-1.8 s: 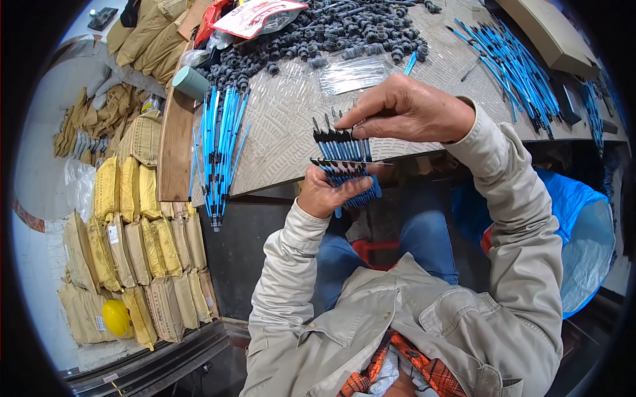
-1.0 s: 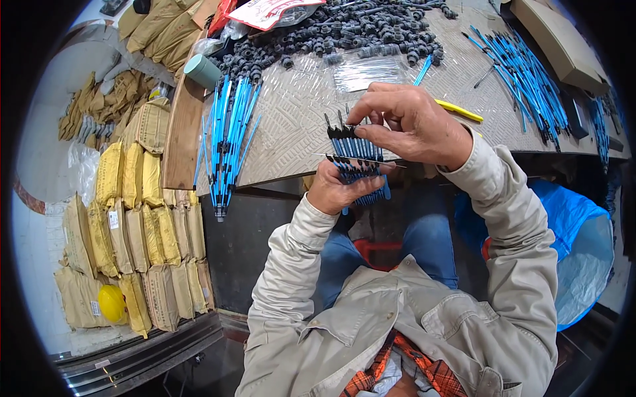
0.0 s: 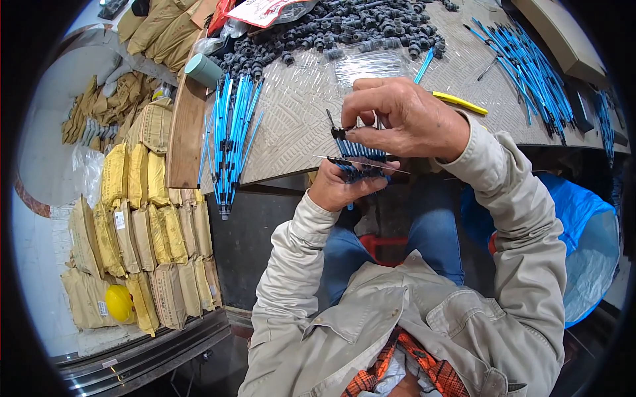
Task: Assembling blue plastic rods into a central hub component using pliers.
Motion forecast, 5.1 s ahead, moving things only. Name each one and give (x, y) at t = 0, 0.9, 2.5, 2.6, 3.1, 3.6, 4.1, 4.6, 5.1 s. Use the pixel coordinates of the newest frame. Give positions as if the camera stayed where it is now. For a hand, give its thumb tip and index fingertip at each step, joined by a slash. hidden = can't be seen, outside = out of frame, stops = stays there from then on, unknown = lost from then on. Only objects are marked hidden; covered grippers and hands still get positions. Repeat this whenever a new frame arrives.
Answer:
bundle of blue and black umbrella ribs: (360, 161) (364, 160) (369, 176) (369, 177) (370, 187) (372, 193) (371, 175) (375, 187) (370, 180)
left hand: (379, 189)/(384, 161) (386, 187)/(392, 168) (382, 216)/(395, 196) (382, 216)/(394, 195) (380, 214)/(395, 190) (384, 217)/(397, 198) (388, 204)/(401, 186) (388, 216)/(398, 194) (367, 221)/(385, 181)
right hand: (358, 132)/(354, 126) (394, 140)/(405, 134) (378, 171)/(356, 134) (377, 172)/(355, 134) (375, 175)/(352, 140) (376, 176)/(354, 143) (378, 173)/(354, 139) (375, 171)/(355, 142) (367, 153)/(352, 136)

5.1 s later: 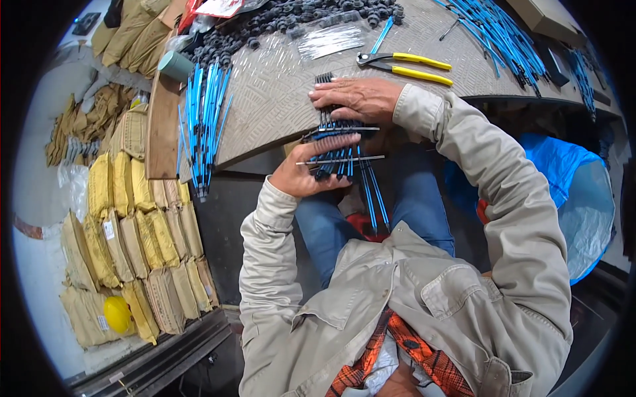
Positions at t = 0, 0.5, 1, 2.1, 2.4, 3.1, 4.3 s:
bundle of blue and black umbrella ribs: (340, 144) (348, 144) (346, 149) (352, 147) (351, 148) stops
thin metal wire: hidden hidden hidden hidden (338, 87) (341, 77) (282, 88)
left hand: (340, 184)/(354, 142) (328, 195)/(326, 145) (332, 174)/(337, 108) (344, 164)/(354, 104) (338, 158)/(353, 105) (335, 148)/(352, 107) (355, 171)/(355, 106)
right hand: (335, 119)/(318, 106) (335, 113)/(321, 102) (334, 95)/(318, 82) (342, 24)/(344, 25) (359, 81)/(353, 79) (367, 71)/(360, 71) (373, 118)/(370, 114)

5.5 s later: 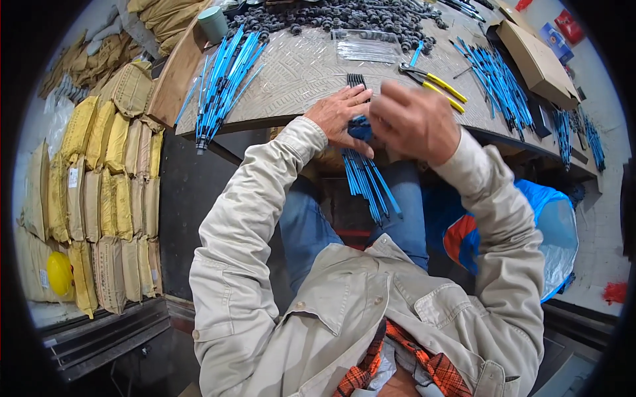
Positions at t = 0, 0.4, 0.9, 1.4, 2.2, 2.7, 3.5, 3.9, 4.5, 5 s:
bundle of blue and black umbrella ribs: (361, 144) (365, 131) (365, 130) (422, 186) (404, 192) (410, 196) (408, 205) (408, 203) (412, 206) (404, 207)
gray plastic hub: hidden hidden hidden hidden hidden (366, 151) (387, 162) (387, 159) (389, 162) (382, 162)
left hand: (368, 150)/(375, 108) (375, 130)/(371, 112) (366, 128)/(363, 108) (418, 209)/(421, 199) (289, 36)/(279, 34) (360, 149)/(364, 140) (384, 171)/(379, 149) (387, 181)/(381, 149) (394, 185)/(386, 154) (385, 178)/(374, 153)
right hand: (373, 111)/(385, 114) (412, 112)/(420, 82) (354, 121)/(345, 101) (422, 164)/(413, 147) (394, 182)/(385, 179) (398, 187)/(392, 183) (395, 196)/(390, 183) (394, 193)/(391, 182) (398, 195)/(396, 182) (390, 198)/(389, 182)

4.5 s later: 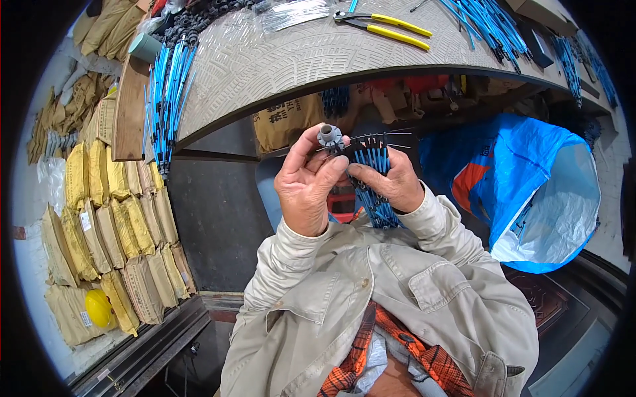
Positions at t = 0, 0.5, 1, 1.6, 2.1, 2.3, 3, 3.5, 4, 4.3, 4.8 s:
bundle of blue and black umbrella ribs: (374, 181) (365, 182) (371, 182) (372, 188) (376, 193) (376, 194) (371, 205) (371, 211) (383, 177) (365, 173) (375, 175)
gray plastic hub: (330, 138) (324, 139) (327, 144) (333, 155) (337, 168) (334, 164) (333, 186) (338, 205) (356, 158) (325, 146) (325, 138)
left hand: (340, 164)/(324, 129) (330, 157)/(314, 130) (328, 162)/(316, 131) (329, 169)/(334, 139) (334, 184)/(335, 150) (327, 182)/(332, 151) (321, 198)/(333, 175) (325, 215)/(342, 192) (358, 183)/(358, 145) (330, 160)/(322, 132) (326, 147)/(319, 121)
right hand: (352, 172)/(349, 157) (345, 176)/(343, 156) (346, 174)/(344, 149) (354, 171)/(352, 148) (357, 179)/(352, 158) (355, 179)/(357, 167) (352, 202)/(346, 179) (354, 218)/(358, 202) (352, 185)/(376, 179) (346, 173)/(356, 158) (347, 157)/(345, 146)

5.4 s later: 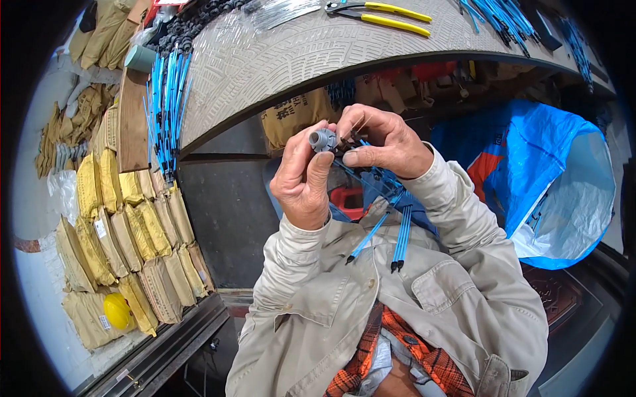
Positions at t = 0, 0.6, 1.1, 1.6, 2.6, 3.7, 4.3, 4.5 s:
bundle of blue and black umbrella ribs: (373, 177) (346, 166) (348, 169) (350, 179) (362, 176) (361, 179) (365, 177) (367, 177)
gray plastic hub: (324, 141) (300, 148) (300, 146) (316, 153) (323, 161) (322, 151) (308, 151) (314, 152)
left hand: (329, 153)/(320, 129) (303, 158)/(296, 133) (307, 153)/(303, 129) (331, 160)/(319, 135) (341, 166)/(331, 141) (340, 152)/(331, 131) (303, 159)/(323, 130) (313, 158)/(328, 132)
right hand: (346, 169)/(338, 137) (342, 168)/(339, 146) (345, 161)/(327, 142) (360, 166)/(337, 154) (363, 166)/(354, 152) (363, 161)/(354, 147) (361, 156)/(353, 149) (364, 158)/(358, 155)

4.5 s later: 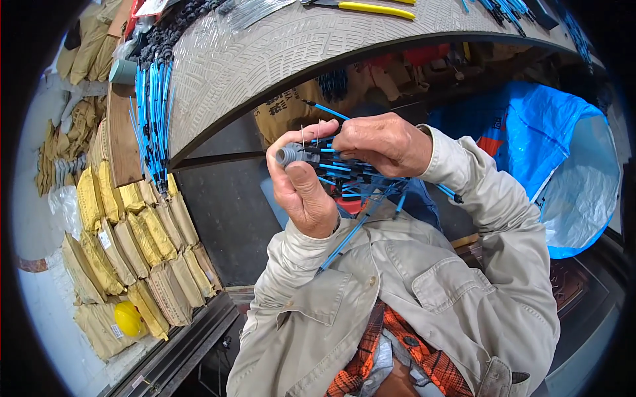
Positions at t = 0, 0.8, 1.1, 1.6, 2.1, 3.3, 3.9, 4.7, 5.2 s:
bundle of blue and black umbrella ribs: (353, 177) (383, 199) (266, 212) (265, 252) (254, 244) (253, 241) (269, 248) (263, 235) (259, 237)
gray plastic hub: (293, 156) (335, 188) (196, 230) (233, 238) (233, 234) (248, 228) (257, 248) (248, 241) (244, 238)
yellow-handled pliers: (358, 3) (358, 3) (358, 3) outside (237, 194) (279, 197) (282, 234) (285, 234) (294, 214)
left hand: (291, 163)/(308, 133) (365, 182)/(349, 173) (216, 209)/(196, 209) (256, 235)/(238, 230) (255, 236)/(239, 225) (271, 231)/(243, 208) (300, 263)/(267, 220) (287, 265)/(268, 219) (285, 254)/(259, 218)
right hand: (351, 155)/(343, 153) (381, 183)/(389, 181) (382, 30)/(383, 26) (360, 18)/(365, 17) (271, 123)/(235, 137) (317, 159)/(299, 140) (338, 219)/(309, 193) (352, 232)/(326, 201) (342, 211)/(322, 197)

